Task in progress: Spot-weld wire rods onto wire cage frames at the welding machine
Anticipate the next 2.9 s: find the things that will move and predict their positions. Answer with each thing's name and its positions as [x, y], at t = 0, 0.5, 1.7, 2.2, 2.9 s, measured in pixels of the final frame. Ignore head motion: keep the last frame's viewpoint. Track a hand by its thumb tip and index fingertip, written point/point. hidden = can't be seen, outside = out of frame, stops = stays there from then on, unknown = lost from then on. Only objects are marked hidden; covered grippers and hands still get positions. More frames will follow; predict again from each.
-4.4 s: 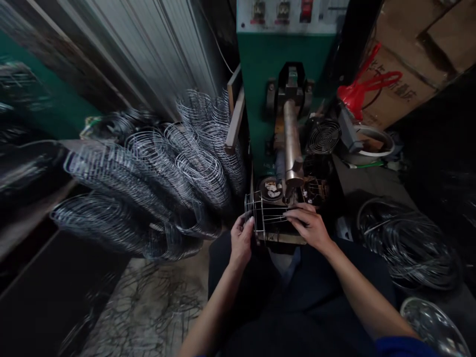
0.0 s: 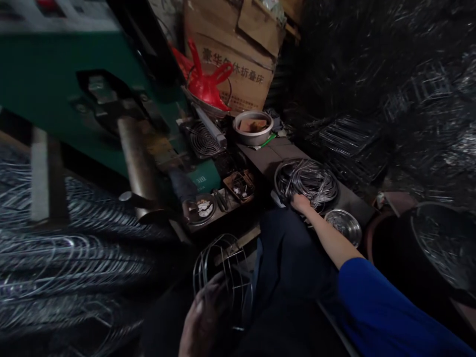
wire cage frame: [222, 278] [223, 268] [180, 247] [176, 243] [172, 234]
thin wire rod: hidden [322, 184] [203, 241] [197, 232] [196, 221]
left hand: [204, 295]/[217, 285] [216, 287]/[216, 275] [184, 261]/[173, 253] [176, 252]/[169, 244] [174, 239]/[168, 232]
right hand: [291, 201]/[294, 198] [322, 172]/[319, 175] [208, 232]/[222, 232] [202, 223]/[216, 222] [200, 213]/[215, 213]

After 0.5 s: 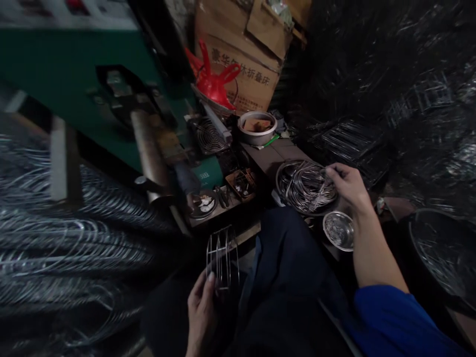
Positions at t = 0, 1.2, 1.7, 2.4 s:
wire cage frame: [222, 259] [183, 236] [179, 232] [176, 223]
thin wire rod: [321, 182] [205, 231] [199, 222] [199, 212]
left hand: [215, 275]/[215, 265] [187, 249]/[176, 242] [180, 239]/[172, 233] [178, 227]/[172, 221]
right hand: [321, 171]/[319, 174] [210, 222]/[223, 224] [205, 213]/[217, 214] [203, 204]/[218, 205]

